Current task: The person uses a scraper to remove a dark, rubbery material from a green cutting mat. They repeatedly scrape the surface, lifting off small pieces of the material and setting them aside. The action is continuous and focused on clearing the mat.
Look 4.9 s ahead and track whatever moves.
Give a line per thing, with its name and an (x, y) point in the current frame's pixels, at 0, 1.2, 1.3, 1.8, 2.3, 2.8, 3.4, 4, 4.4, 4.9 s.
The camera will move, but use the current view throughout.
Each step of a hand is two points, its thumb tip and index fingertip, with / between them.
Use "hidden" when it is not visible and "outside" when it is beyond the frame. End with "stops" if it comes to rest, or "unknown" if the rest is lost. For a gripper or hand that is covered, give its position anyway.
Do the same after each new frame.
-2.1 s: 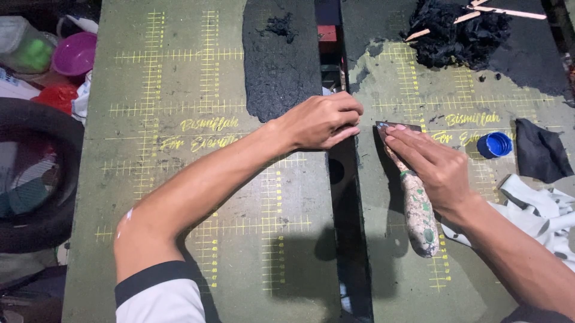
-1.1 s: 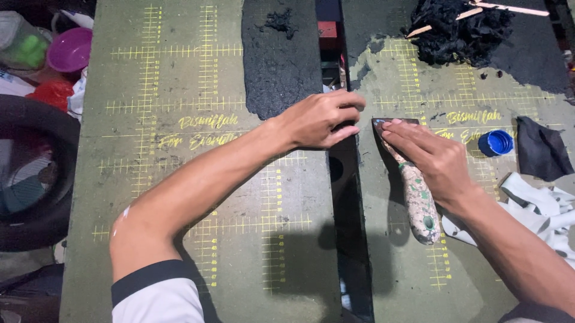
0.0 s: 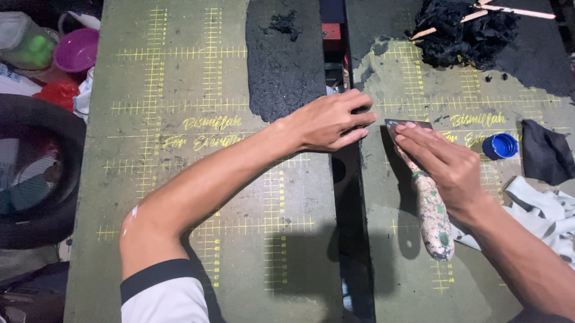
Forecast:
scraper with speckled white and green handle: (424, 184) (431, 177) (431, 177) (430, 176) (432, 175) (429, 174) (430, 175) (417, 179) (407, 177) (409, 172)
left hand: (365, 133)/(371, 119) (355, 130)/(367, 118) (356, 130)/(362, 123) (361, 125)/(360, 124) (353, 115)/(359, 124) (359, 126)/(357, 127) (359, 116)/(358, 124) (359, 112)/(358, 117) (357, 113)/(354, 117) (354, 108)/(352, 116)
right hand: (403, 149)/(397, 137) (409, 148)/(408, 131) (411, 149)/(408, 131) (409, 148)/(408, 131) (410, 154)/(408, 130) (411, 143)/(407, 130) (407, 147)/(406, 130) (396, 157)/(381, 142) (391, 156)/(371, 141) (390, 151)/(369, 138)

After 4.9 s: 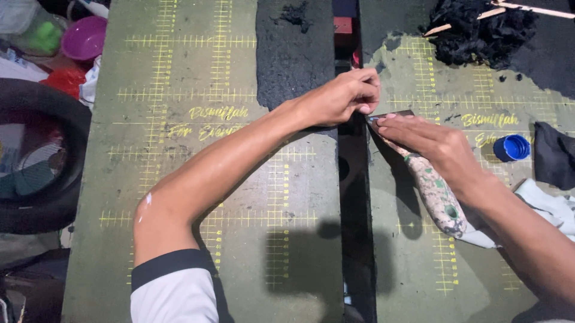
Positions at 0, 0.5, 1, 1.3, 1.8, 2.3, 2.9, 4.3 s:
scraper with speckled white and green handle: (420, 169) (423, 166) (424, 164) (425, 162) (432, 159) (428, 157) (447, 173) (446, 171)
left hand: (365, 104)/(363, 111) (357, 99)/(360, 110) (362, 97)/(361, 110) (362, 97)/(363, 110) (364, 98)/(364, 110) (365, 105)/(372, 110) (371, 105)/(369, 116) (362, 109)/(382, 104)
right hand: (401, 147)/(381, 133) (398, 146)/(382, 130) (398, 143)/(384, 129) (399, 143)/(386, 127) (402, 143)/(388, 127) (398, 143)/(386, 127) (410, 146)/(399, 129) (411, 147)/(401, 130)

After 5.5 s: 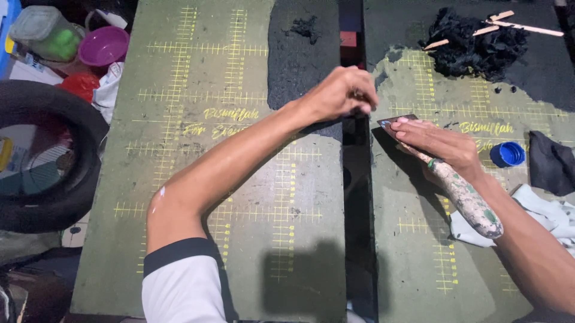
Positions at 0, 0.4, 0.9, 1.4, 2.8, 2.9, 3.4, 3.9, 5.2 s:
left hand: (373, 106)/(378, 104) (370, 108)/(368, 115) (370, 96)/(367, 107) (370, 92)/(371, 100) (359, 46)/(364, 38) (357, 45)/(364, 35) (339, 57)/(348, 50) (318, 76)/(330, 82) (374, 110)/(367, 105)

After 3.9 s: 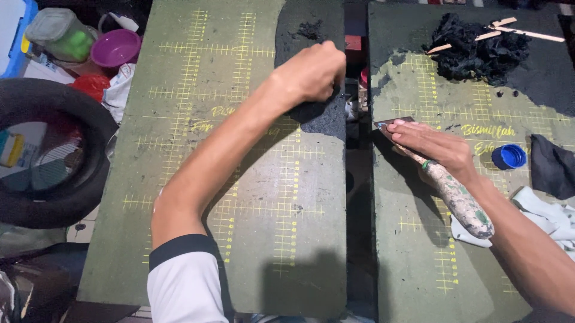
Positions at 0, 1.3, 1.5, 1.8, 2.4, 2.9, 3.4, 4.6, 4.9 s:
left hand: (322, 77)/(333, 83) (376, 111)/(369, 106) (382, 92)/(368, 98) (377, 92)/(366, 95) (372, 61)/(371, 64) (380, 93)/(368, 99) (382, 59)/(368, 67) (318, 90)/(338, 85) (312, 90)/(331, 89)
right hand: (399, 148)/(393, 130) (407, 152)/(392, 137) (402, 146)/(393, 132) (401, 148)/(393, 134) (401, 149)/(392, 134) (401, 150)/(393, 135) (402, 151)/(394, 137) (398, 150)/(386, 138) (397, 154)/(383, 139)

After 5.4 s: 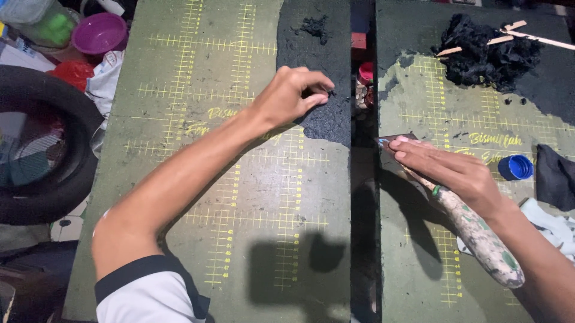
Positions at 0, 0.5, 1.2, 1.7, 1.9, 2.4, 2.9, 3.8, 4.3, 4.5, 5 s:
scraper with speckled white and green handle: (448, 201) (446, 200) (466, 199) (396, 191) (341, 190) (320, 185) (320, 191) (318, 187) (320, 188) (320, 189) (317, 185)
left hand: (325, 99)/(331, 89) (313, 86)/(332, 76) (320, 6)/(335, 15) (307, 145)/(324, 130) (317, 161)/(317, 144) (305, 149)/(304, 151) (305, 158)/(309, 148) (305, 152)/(320, 143) (308, 155)/(321, 146) (308, 155)/(319, 148) (310, 150)/(318, 144)
right hand: (413, 173)/(398, 154) (410, 174)/(398, 154) (425, 174)/(417, 148) (375, 175)/(355, 145) (338, 162)/(330, 154) (329, 159)/(320, 152) (331, 162)/(321, 151) (338, 156)/(327, 144) (336, 155)/(326, 145) (335, 153)/(323, 144) (334, 149)/(323, 140)

